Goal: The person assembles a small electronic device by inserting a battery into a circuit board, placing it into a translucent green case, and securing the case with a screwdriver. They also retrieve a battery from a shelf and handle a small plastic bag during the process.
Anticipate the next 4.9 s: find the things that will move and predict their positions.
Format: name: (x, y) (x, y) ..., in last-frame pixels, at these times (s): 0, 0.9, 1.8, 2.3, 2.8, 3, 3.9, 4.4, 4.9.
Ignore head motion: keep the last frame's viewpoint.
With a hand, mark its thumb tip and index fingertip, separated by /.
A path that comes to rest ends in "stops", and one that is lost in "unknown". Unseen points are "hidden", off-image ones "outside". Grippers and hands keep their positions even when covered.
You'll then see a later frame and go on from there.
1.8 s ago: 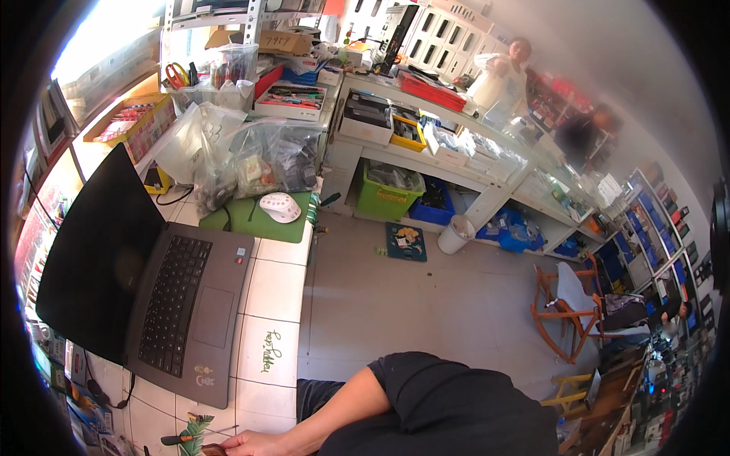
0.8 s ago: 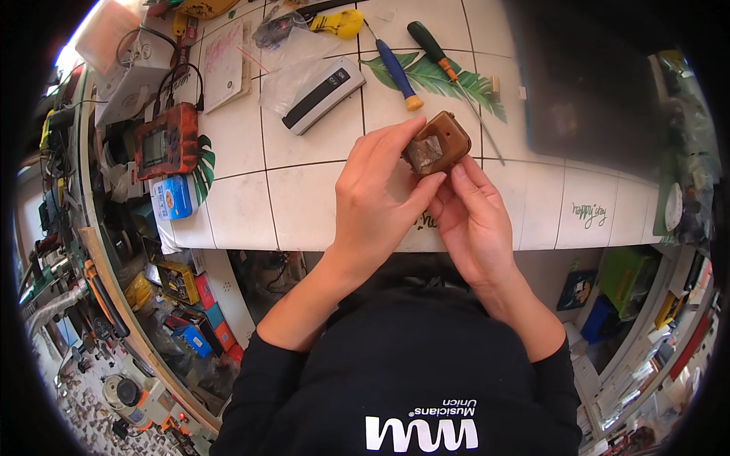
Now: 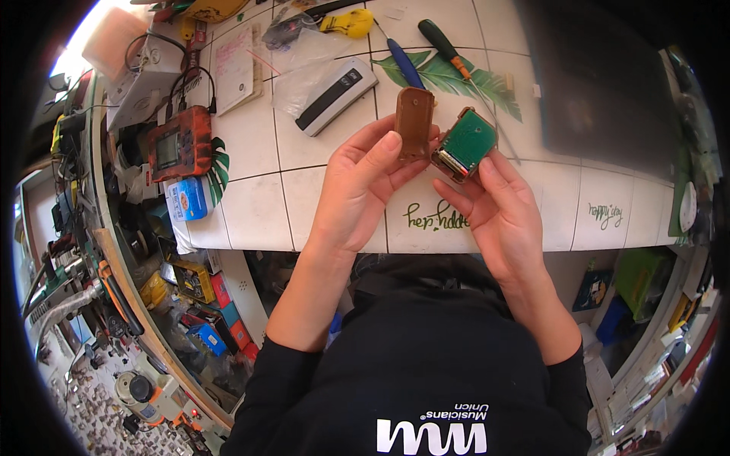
brown remote back cover: (415, 122) (373, 152) (343, 149) stops
brown remote front shell with button holes: (454, 171) (447, 183) (475, 147) (457, 163) (449, 160) (432, 158) (392, 139) stops
green circuit board: (467, 142) (462, 157) (453, 155) (387, 134) (340, 168) (329, 170) (281, 192) (405, 201) (401, 200)
translucent rubber button pad: hidden hidden hidden (463, 156) (449, 149) (431, 149) (392, 130) stops
left hand: (393, 131)/(411, 112) (347, 134)/(343, 110) (444, 183)/(436, 139) (362, 153)/(398, 135) (311, 182)/(367, 162) (299, 186)/(358, 163) (267, 216)/(302, 182) (392, 222)/(391, 184) (296, 207)/(269, 180)
right hand: (485, 157)/(460, 133) (484, 170)/(461, 149) (474, 174)/(457, 154) (481, 173)/(461, 155) (471, 162)/(465, 125) (461, 158)/(457, 118) (446, 189)/(448, 140) (474, 209)/(484, 170) (513, 223)/(509, 194)

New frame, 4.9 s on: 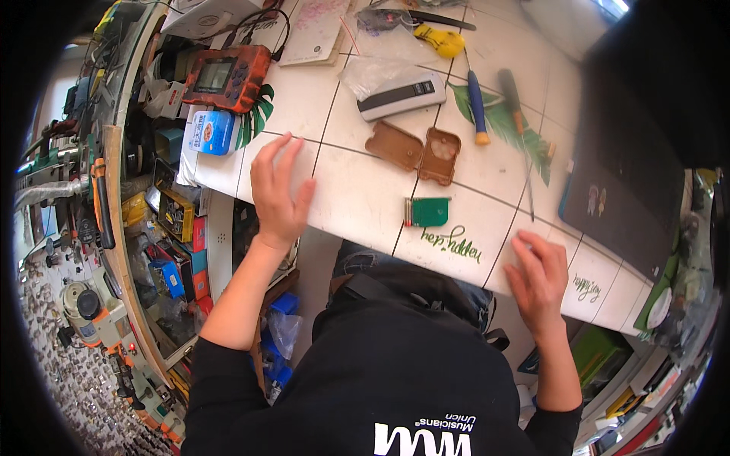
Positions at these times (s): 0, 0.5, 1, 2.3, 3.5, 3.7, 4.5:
black key fob case: hidden hidden hidden hidden (267, 346) (286, 338) (283, 350)
left hand: (320, 181)/(306, 146) (345, 192)/(328, 143) (317, 219)/(286, 212) (244, 328)/(243, 328) (267, 349)/(262, 350) (283, 341)/(281, 339) (284, 354)/(280, 352)
right hand: (507, 268)/(515, 242) (509, 272)/(515, 244) (501, 269)/(528, 197) (615, 222)/(631, 190) (617, 230)/(627, 219) (615, 236)/(624, 220) (295, 330)/(286, 324)

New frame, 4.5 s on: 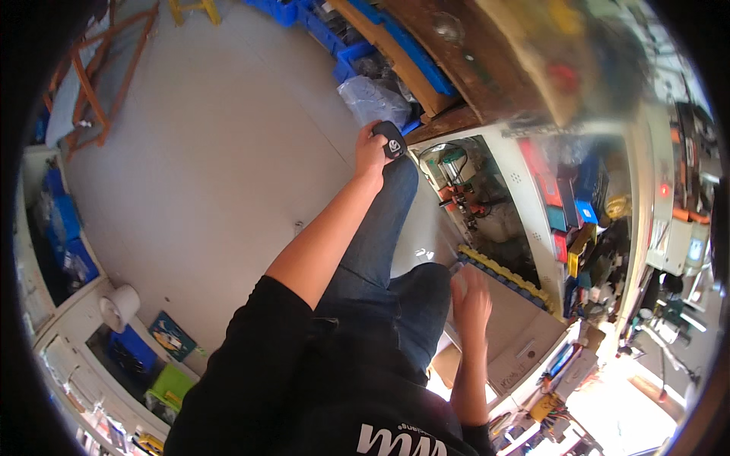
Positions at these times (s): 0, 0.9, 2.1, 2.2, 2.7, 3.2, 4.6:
black key fob case: (389, 140) (386, 108) hidden hidden hidden hidden hidden
translucent pale green remote case: hidden hidden (455, 300) (465, 330) outside (453, 449) (454, 443)
left hand: (384, 138)/(381, 121) (389, 113)/(376, 109) (425, 88)/(429, 85) (417, 94)/(417, 94) (364, 166)/(368, 147) (364, 270)/(363, 266) (474, 417)/(485, 423)
right hand: (455, 285)/(463, 272) (464, 61)/(482, 59) (443, 299)/(454, 288) (456, 331)/(463, 327) outside (454, 455)/(456, 448) (455, 447)/(456, 447)

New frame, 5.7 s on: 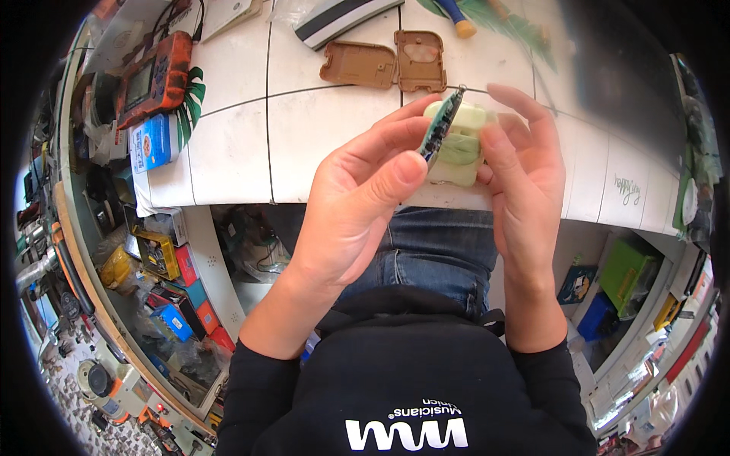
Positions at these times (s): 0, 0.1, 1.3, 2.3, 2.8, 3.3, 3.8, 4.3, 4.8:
green circuit board: (439, 128) (426, 123) hidden (313, 137) (337, 108) (307, 136) (301, 138) (311, 133) (325, 123)
translucent pale green remote case: (459, 144) (448, 147) (470, 154) (456, 135) (479, 143) (564, 157) (500, 115) (505, 133) (507, 145)
left hand: (414, 161)/(436, 115) (395, 150)/(425, 114) unknown
right hand: (489, 123)/(487, 94) (478, 126)/(476, 97) (462, 184)/(500, 139) (500, 166)/(502, 103) (502, 188)/(529, 126) (548, 186)/(593, 110) (468, 130)/(523, 93) (495, 166)/(536, 112) (445, 60)/(449, 48)

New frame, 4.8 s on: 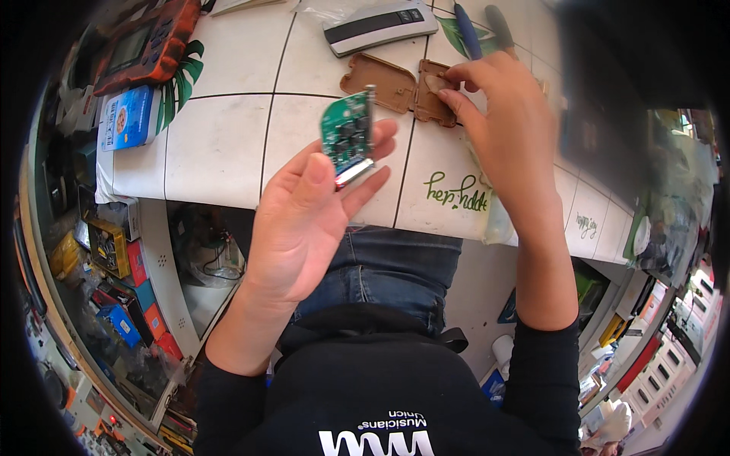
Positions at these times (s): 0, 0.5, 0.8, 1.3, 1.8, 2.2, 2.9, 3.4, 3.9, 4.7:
green circuit board: (348, 137) (405, 102) (429, 126) (385, 131) (384, 130) (384, 129) (410, 139) (446, 141) (495, 112) (527, 84)
translucent rubber button pad: (437, 83) (497, 131) (535, 170) (512, 154) (484, 145) (484, 144) (486, 145) (484, 141) (493, 119) (518, 111)
translucent pale green remote case: (490, 199) (490, 199) (490, 199) (490, 199) (490, 199) (490, 199) (490, 199) (490, 199) (523, 154) (542, 164)
left hand: (315, 147)/(372, 123) (374, 101)/(420, 100) (387, 118)/(451, 119) (355, 135)/(404, 126) unknown
right hand: (455, 95)/(462, 85) (508, 110)/(523, 99) (528, 184)/(546, 175) (529, 153)/(531, 142) (503, 144)/(502, 134) (501, 145)/(501, 134) (515, 173)/(505, 143) (480, 186)/(515, 140) (460, 159)/(513, 128) (524, 145)/(485, 123)

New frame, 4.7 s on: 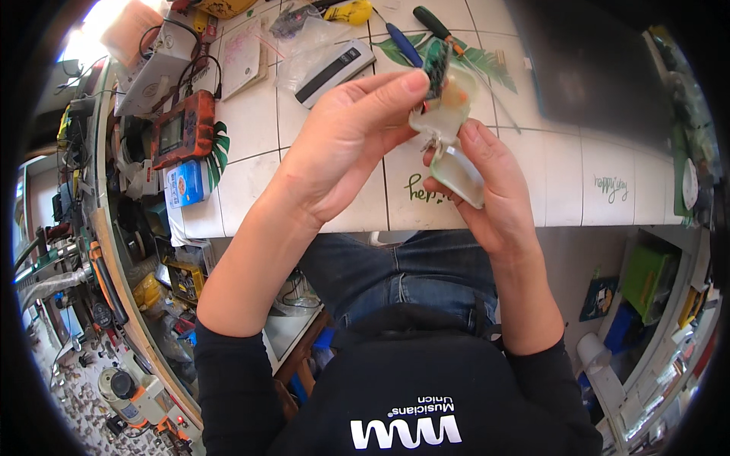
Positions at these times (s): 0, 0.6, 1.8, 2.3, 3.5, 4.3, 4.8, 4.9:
green circuit board: (435, 71) (370, 89) (411, 179) (301, 198) (417, 254) (366, 178) (377, 177) (376, 176)
translucent rubber button pad: (455, 96) (403, 90) hidden (345, 173) (345, 173) hidden hidden hidden
translucent pale green remote case: (448, 137) (426, 126) (438, 167) (403, 176) (413, 175) stops
left hand: (410, 71)/(440, 73) (351, 103)/(381, 90) (405, 205)/(389, 167) (304, 224)/(301, 189) (373, 247)/(437, 254) (362, 209)/(334, 146) (367, 195)/(353, 143) (365, 197)/(357, 149)
right hand: (475, 124)/(440, 119) (477, 168)/(471, 124) (428, 203)/(428, 144) (446, 205)/(451, 150) (429, 293)/(401, 241) (395, 193)/(371, 154) (401, 190)/(381, 152) (404, 188)/(384, 153)

